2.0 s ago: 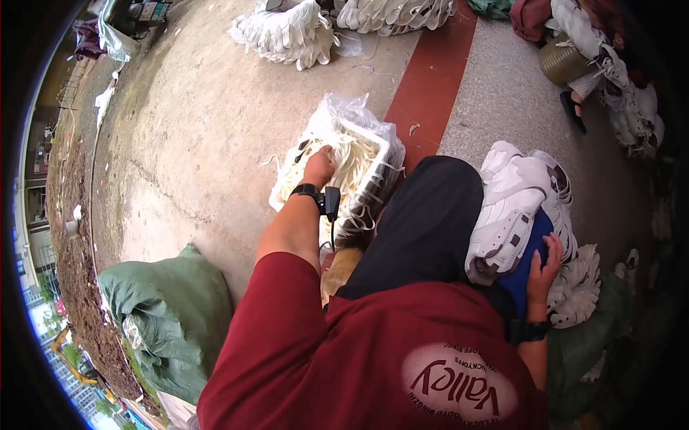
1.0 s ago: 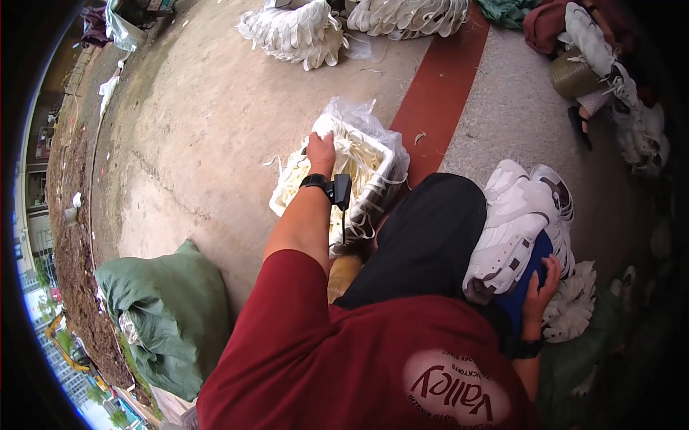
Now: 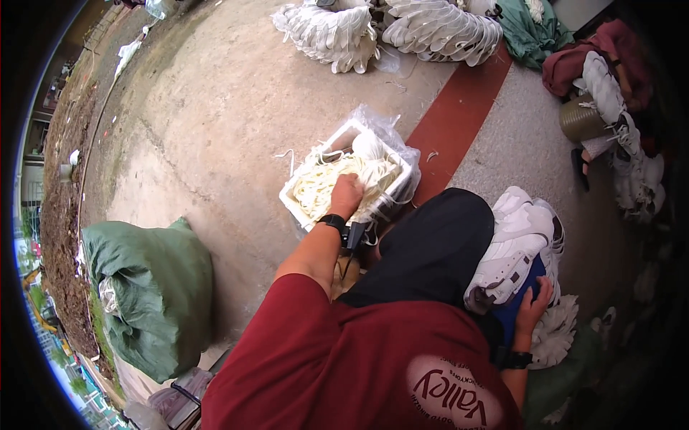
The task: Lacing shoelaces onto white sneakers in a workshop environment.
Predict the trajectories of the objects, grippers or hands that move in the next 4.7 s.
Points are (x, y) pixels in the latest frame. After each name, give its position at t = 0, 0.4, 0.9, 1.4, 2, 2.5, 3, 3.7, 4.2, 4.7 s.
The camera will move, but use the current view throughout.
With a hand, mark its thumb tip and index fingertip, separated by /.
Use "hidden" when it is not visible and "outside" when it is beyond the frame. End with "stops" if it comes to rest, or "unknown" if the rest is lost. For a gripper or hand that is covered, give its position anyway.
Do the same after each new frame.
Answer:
flat white shoelace: hidden hidden (409, 237) (455, 292) (479, 268) (471, 266) (459, 260) (501, 323) (466, 258) (508, 273)
left hand: (359, 186)/(355, 178) (317, 181)/(316, 177) (450, 307)/(458, 306) (428, 291)/(432, 285) (324, 198)/(325, 180) (315, 205)/(311, 208) (277, 296)/(273, 292) (487, 321)/(481, 321) (380, 188)/(372, 188) (510, 280)/(509, 275)
right hand: (531, 291)/(538, 279) (532, 291)/(539, 280) (472, 311)/(478, 259) (506, 315)/(503, 318) (587, 310)/(579, 315) (576, 296)/(567, 305) (575, 293)/(568, 299) (515, 333)/(515, 331) (523, 314)/(520, 315) (511, 279)/(509, 280)

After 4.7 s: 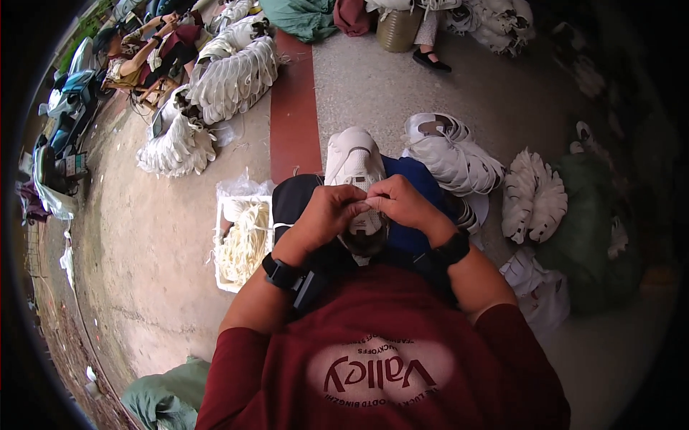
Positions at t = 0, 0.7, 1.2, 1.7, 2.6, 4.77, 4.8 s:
flat white shoelace: (362, 202) (352, 179) (358, 176) (358, 180) (295, 207) (352, 176) (358, 174)
white sneaker upper: (356, 177) (358, 192) stops
left hand: (366, 205)/(366, 202) (344, 182)/(343, 183) (349, 178)/(348, 176) (351, 181)/(350, 180) (349, 182)/(343, 183) (200, 277)/(196, 281) (201, 275)/(196, 280)
right hand: (370, 204)/(373, 205) (364, 181)/(368, 179) (365, 177)/(372, 171) (361, 183)/(367, 176) (359, 180)/(363, 174) (502, 207)/(504, 212) (479, 204)/(482, 208)

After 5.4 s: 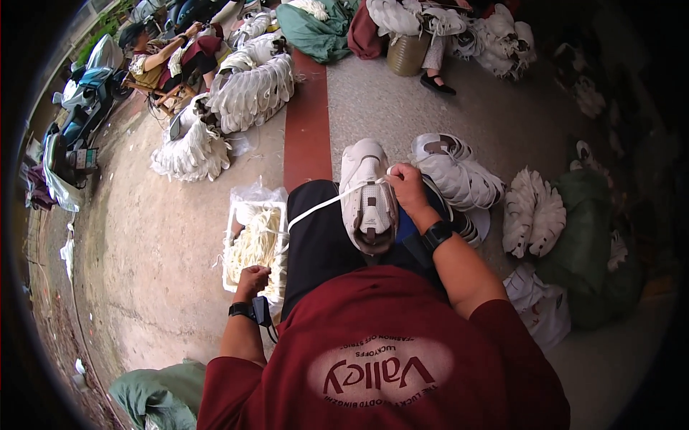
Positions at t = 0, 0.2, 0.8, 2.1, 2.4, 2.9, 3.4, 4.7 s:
flat white shoelace: (357, 187) (354, 188) (370, 184) (345, 194) (334, 195) (352, 181) (308, 190) (364, 171)
left hand: (269, 268)/(267, 274) (264, 277)/(263, 283) (359, 202)/(364, 197) (270, 205)/(276, 208) (266, 219)/(268, 221) (353, 176)/(351, 181) (362, 181)/(358, 180) (352, 191)/(353, 189)
right hand: (387, 177)/(392, 179) (382, 178)/(387, 181) (380, 188)/(383, 185) (379, 186)/(380, 187) (367, 193)/(369, 194) (369, 209)/(368, 186) (370, 206)/(369, 181) (364, 190)/(363, 189)

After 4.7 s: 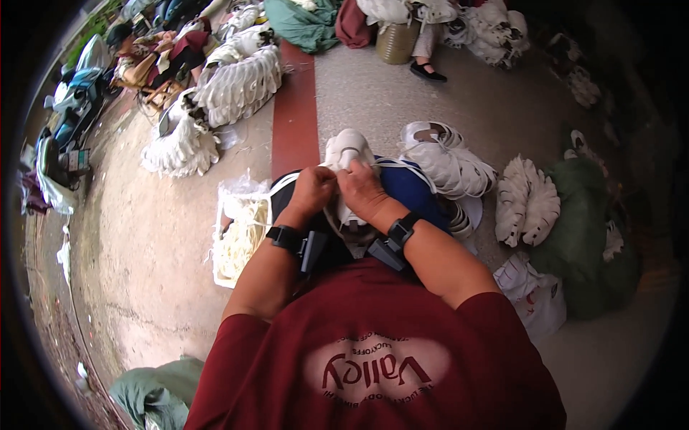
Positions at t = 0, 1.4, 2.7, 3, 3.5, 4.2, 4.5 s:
flat white shoelace: (344, 161) (344, 177) (339, 175) (353, 170) (374, 176) (363, 175) (355, 187)
white sneaker upper: (349, 188) (352, 188) (348, 187) (355, 187) (355, 190) (351, 203) (351, 203)
left hand: (333, 182)/(334, 180) (340, 172)/(334, 176) (336, 183)/(336, 182) (334, 181)/(331, 180) (347, 200)/(342, 199) (360, 183)/(359, 179) (351, 178)/(354, 174)
right hand: (345, 180)/(344, 179) (352, 181)/(355, 179) (347, 181)/(347, 181) (383, 156)/(380, 164) (456, 154)/(453, 172) (367, 174)/(362, 171) (360, 188)/(356, 192)

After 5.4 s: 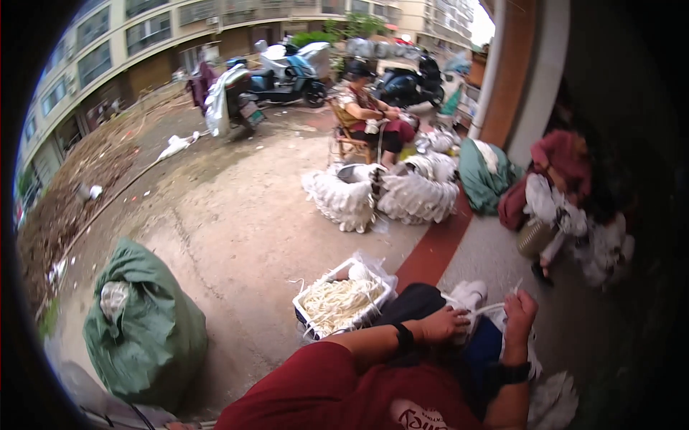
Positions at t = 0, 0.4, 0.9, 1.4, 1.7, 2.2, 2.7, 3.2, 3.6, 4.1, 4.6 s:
flat white shoelace: (490, 309) (512, 304) (549, 292) (544, 298) (540, 301) (537, 295) (494, 283) (446, 316) stops
left hand: (452, 336)/(464, 331) (451, 342)/(461, 335) (453, 307)/(457, 301) (456, 301)/(452, 300) (457, 299)/(456, 295) (447, 294)/(449, 298) (457, 320)/(468, 305) (462, 331)/(456, 330) (467, 328)/(456, 328) (465, 328)/(458, 329) (465, 335)/(458, 333)
right hand: (509, 296)/(514, 307) (564, 281)/(560, 279) (623, 274)/(611, 273) (607, 280)/(595, 282) (605, 283)/(596, 284) (594, 280)/(583, 275) (500, 302)/(499, 290) (475, 320)/(477, 313) (476, 312)/(476, 311) (480, 312)/(480, 309) (477, 307)/(479, 309)

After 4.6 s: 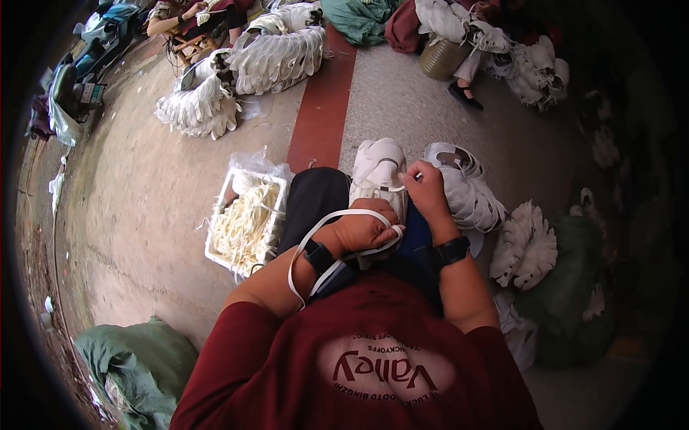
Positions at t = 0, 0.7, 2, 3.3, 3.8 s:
flat white shoelace: (366, 212) (361, 214) (364, 252) (394, 226) (401, 227)
left hand: (396, 231)/(387, 228) (392, 237)/(395, 230) (415, 281)/(403, 277) (412, 298)/(400, 286) (413, 298)/(401, 286)
right hand: (401, 179)/(405, 180) (368, 176)/(372, 177) (382, 163)/(379, 162) (418, 185)/(418, 186) (414, 187)/(414, 188)

